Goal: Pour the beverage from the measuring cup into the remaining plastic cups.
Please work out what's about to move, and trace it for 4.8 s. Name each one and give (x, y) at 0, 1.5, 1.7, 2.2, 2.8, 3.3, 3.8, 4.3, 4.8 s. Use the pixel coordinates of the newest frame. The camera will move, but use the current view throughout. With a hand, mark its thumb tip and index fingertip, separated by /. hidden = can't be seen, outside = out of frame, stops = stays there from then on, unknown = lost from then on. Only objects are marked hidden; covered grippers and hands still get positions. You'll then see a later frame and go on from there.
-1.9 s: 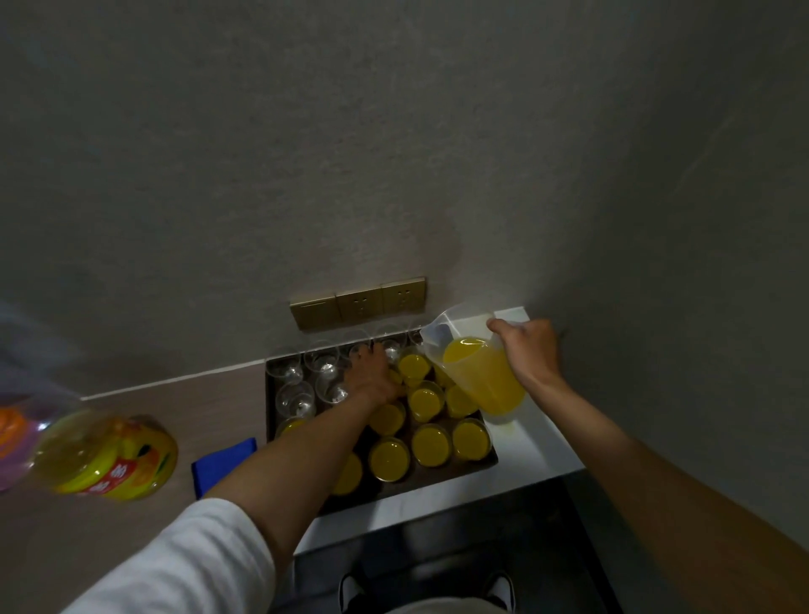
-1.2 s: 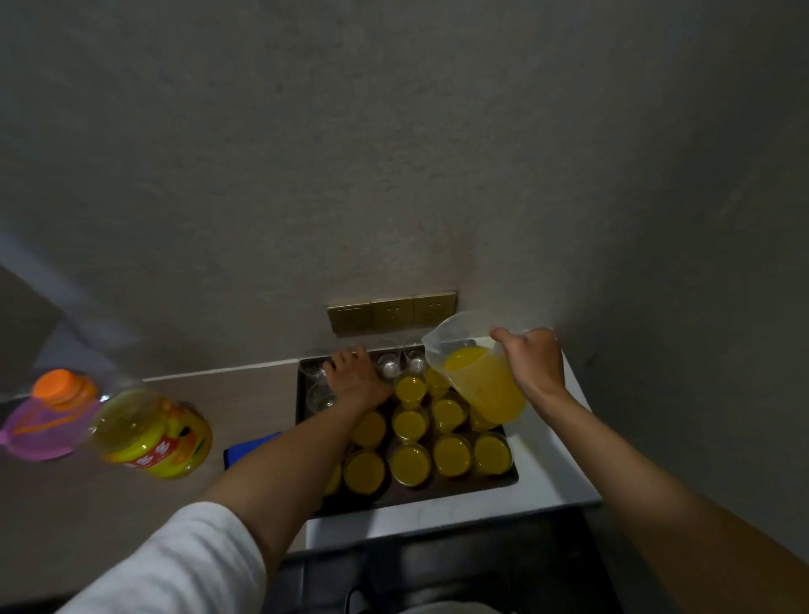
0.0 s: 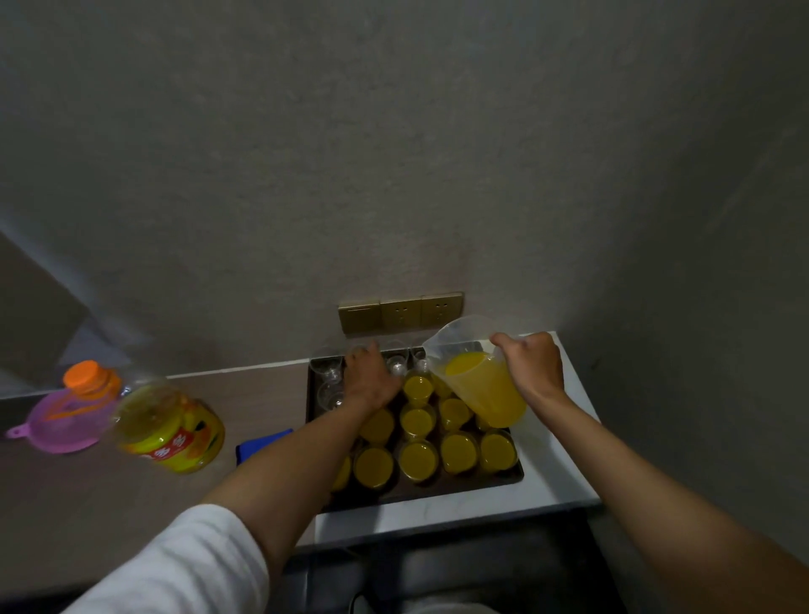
clear plastic measuring jug: (478, 375) (497, 393) (495, 392) (492, 391) (492, 393) (491, 391) (475, 390) (458, 372) (454, 362)
small clear plastic cup: (383, 376) (422, 377) (421, 377) (421, 376) (421, 379) (420, 379) (408, 381) (390, 372) (385, 374)
left hand: (406, 376)/(378, 349) (438, 393)/(427, 358) (439, 394)/(426, 359) (438, 394)/(424, 358) (439, 398)/(426, 359) (437, 396)/(423, 358) (424, 393)/(411, 361) (408, 385)/(390, 358) (398, 388)/(381, 357)
right hand: (493, 335)/(509, 363) (486, 334)/(506, 365) (484, 334)/(505, 367) (482, 334)/(507, 369) (480, 336)/(508, 367) (481, 336)/(505, 369) (477, 338)/(496, 367) (474, 326)/(491, 359) (471, 321)/(486, 350)

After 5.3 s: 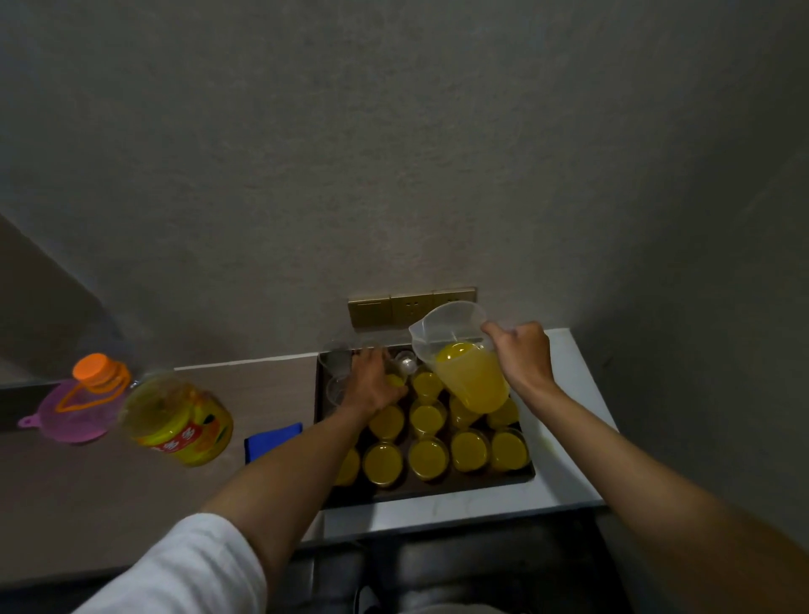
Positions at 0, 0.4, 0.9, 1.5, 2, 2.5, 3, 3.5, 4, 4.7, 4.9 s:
clear plastic measuring jug: (463, 360) (465, 355) (468, 355) (461, 360) (436, 362) (419, 367) (414, 369) (412, 378) (424, 379) (432, 381) (432, 381)
small clear plastic cup: (336, 391) (336, 391) (336, 391) (336, 391) (348, 385) (346, 382) (343, 371) (346, 373) (356, 371) (361, 376) (362, 376)
left hand: (408, 391)/(391, 360) (410, 396)/(390, 365) (409, 399)/(388, 360) (400, 375)/(377, 358) (368, 388)/(344, 367) (363, 393)/(334, 366) (361, 386)/(339, 360) (365, 389)/(346, 351) (374, 377)/(352, 344) (381, 386)/(361, 347) (384, 385)/(362, 346)
right hand: (484, 321)/(494, 351) (486, 319)/(499, 349) (489, 321)/(501, 350) (480, 324)/(488, 353) (456, 324)/(466, 356) (439, 329)/(450, 361) (435, 333)/(445, 363) (423, 336)/(434, 370) (426, 329)/(445, 358) stops

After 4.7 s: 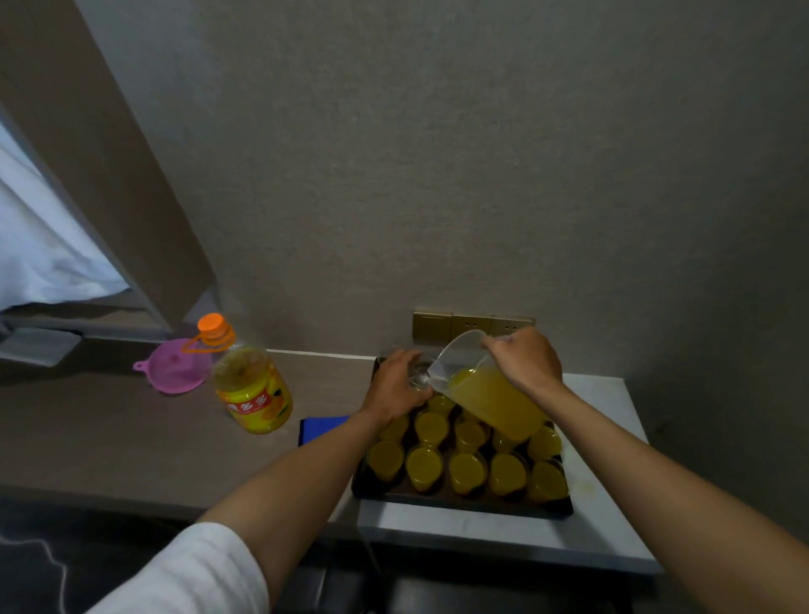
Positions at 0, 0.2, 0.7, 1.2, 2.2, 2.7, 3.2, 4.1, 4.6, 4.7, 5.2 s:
clear plastic measuring jug: (487, 387) (487, 387) (490, 386) (489, 386) (492, 386) (491, 388) (492, 389) (486, 384) (474, 366) (474, 364) (469, 359)
small clear plastic cup: (420, 375) (421, 375) (425, 374) (426, 376) (429, 378) (430, 381) (429, 382) (426, 379) (410, 370) (407, 370) (400, 383)
left hand: (436, 389)/(422, 351) (438, 389)/(423, 351) (440, 391)/(428, 353) (443, 394)/(428, 353) (447, 398)/(430, 358) (449, 399)/(432, 361) (449, 400)/(431, 361) (445, 389)/(428, 355) (430, 378)/(406, 353) (425, 379)/(404, 355) (415, 397)/(393, 374)

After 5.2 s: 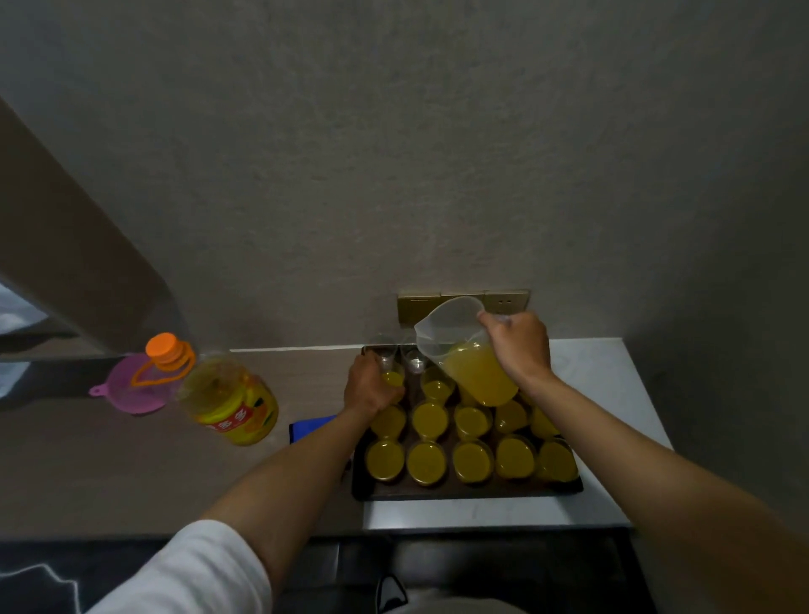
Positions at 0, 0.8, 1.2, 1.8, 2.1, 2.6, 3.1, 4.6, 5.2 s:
clear plastic measuring jug: (466, 353) (472, 357) (464, 354) (454, 346) (455, 344) (465, 355) (487, 384) (510, 398) (511, 398)
small clear plastic cup: (384, 354) (384, 354) (384, 354) (384, 351) (384, 341) (399, 336) (414, 370) (434, 385) (439, 386)
left hand: (409, 392)/(383, 367) (416, 396)/(386, 364) (394, 359)/(371, 346) (401, 359)/(374, 341) (395, 352)/(373, 334) (420, 355)/(393, 322) (440, 388)/(415, 356) (464, 402)/(437, 373) (465, 403)/(441, 375)
right hand: (481, 312)/(496, 342) (487, 318)/(503, 349) (480, 315)/(494, 345) (470, 309)/(477, 342) (470, 308)/(483, 336) (477, 311)/(494, 343) (491, 331)/(508, 363) (497, 341)/(519, 374) (492, 340)/(520, 377)

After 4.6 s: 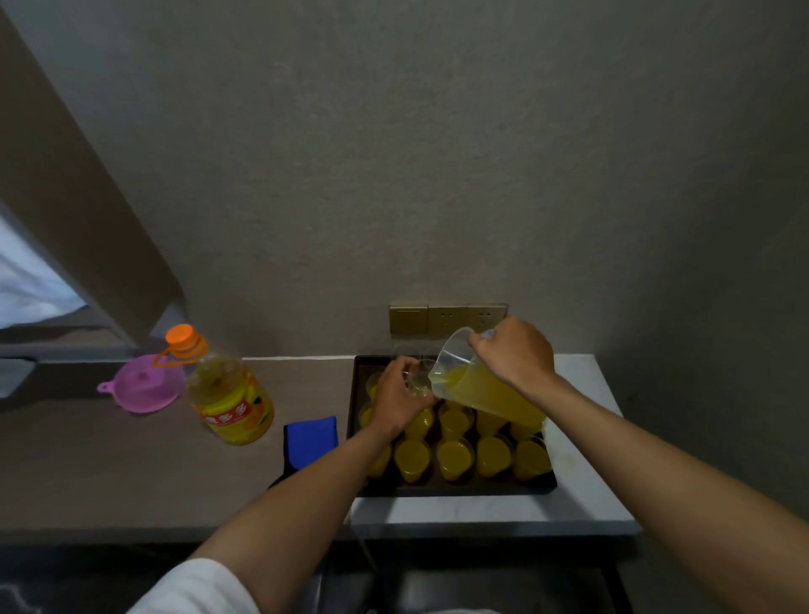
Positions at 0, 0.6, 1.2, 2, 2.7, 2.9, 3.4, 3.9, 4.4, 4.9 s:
clear plastic measuring jug: (484, 381) (485, 380) (484, 379) (483, 378) (474, 373) (460, 365) (416, 348) (411, 337) (422, 323) (424, 325)
small clear plastic cup: (420, 377) (424, 379) (425, 380) (427, 380) (417, 373) (408, 367) (375, 348) (369, 337) (372, 336) (375, 349)
left hand: (446, 393)/(423, 369) (447, 396)/(426, 371) (448, 398)/(429, 374) (451, 397)/(431, 374) (442, 387)/(420, 364) (433, 379)/(412, 353) (398, 364)/(381, 336) (388, 351)/(373, 327) (385, 354)/(369, 336) (385, 367)/(370, 346)
right hand: (473, 333)/(491, 359) (469, 332)/(492, 361) (465, 336)/(488, 361) (464, 333)/(486, 361) (473, 324)/(489, 351) (466, 317)/(480, 347) (439, 305)/(444, 333) (436, 301)/(437, 327) (443, 293)/(442, 313) (445, 297)/(450, 318)

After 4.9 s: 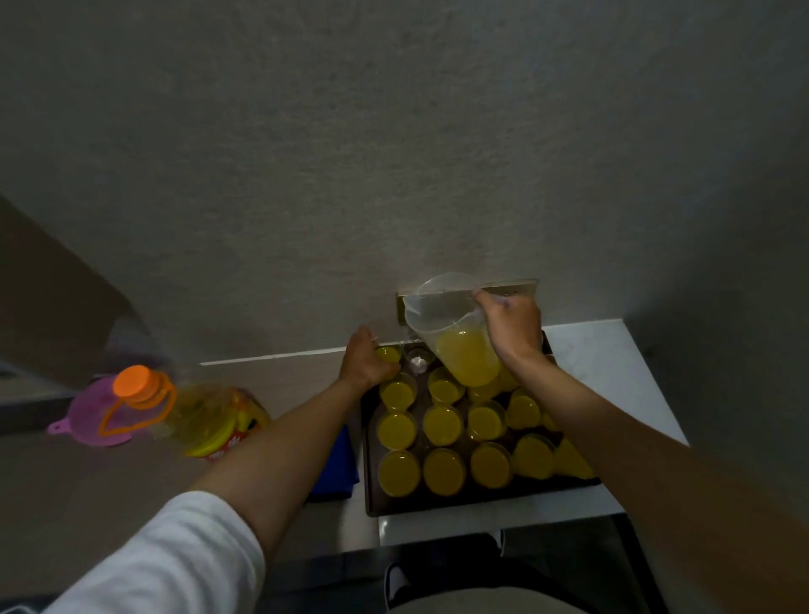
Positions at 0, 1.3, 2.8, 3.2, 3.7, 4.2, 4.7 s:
clear plastic measuring jug: (454, 330) (463, 335) (481, 348) (484, 359) (496, 368) stops
small clear plastic cup: (388, 353) hidden hidden hidden (370, 371) stops
small clear plastic cup: (418, 361) (418, 361) (416, 325) (417, 336) (423, 346) (426, 352) (426, 353)
left hand: (399, 367)/(378, 344) (418, 364)/(393, 336) (437, 349)/(415, 306) (436, 361)/(414, 319) (441, 373)/(417, 329) (445, 379)/(423, 335) (445, 380)/(422, 338)
right hand: (477, 292)/(489, 323) (486, 292)/(489, 328) (499, 295)/(512, 327) (491, 299)/(507, 332) (485, 304)/(504, 340) (483, 311)/(503, 349) (473, 311)/(496, 344)

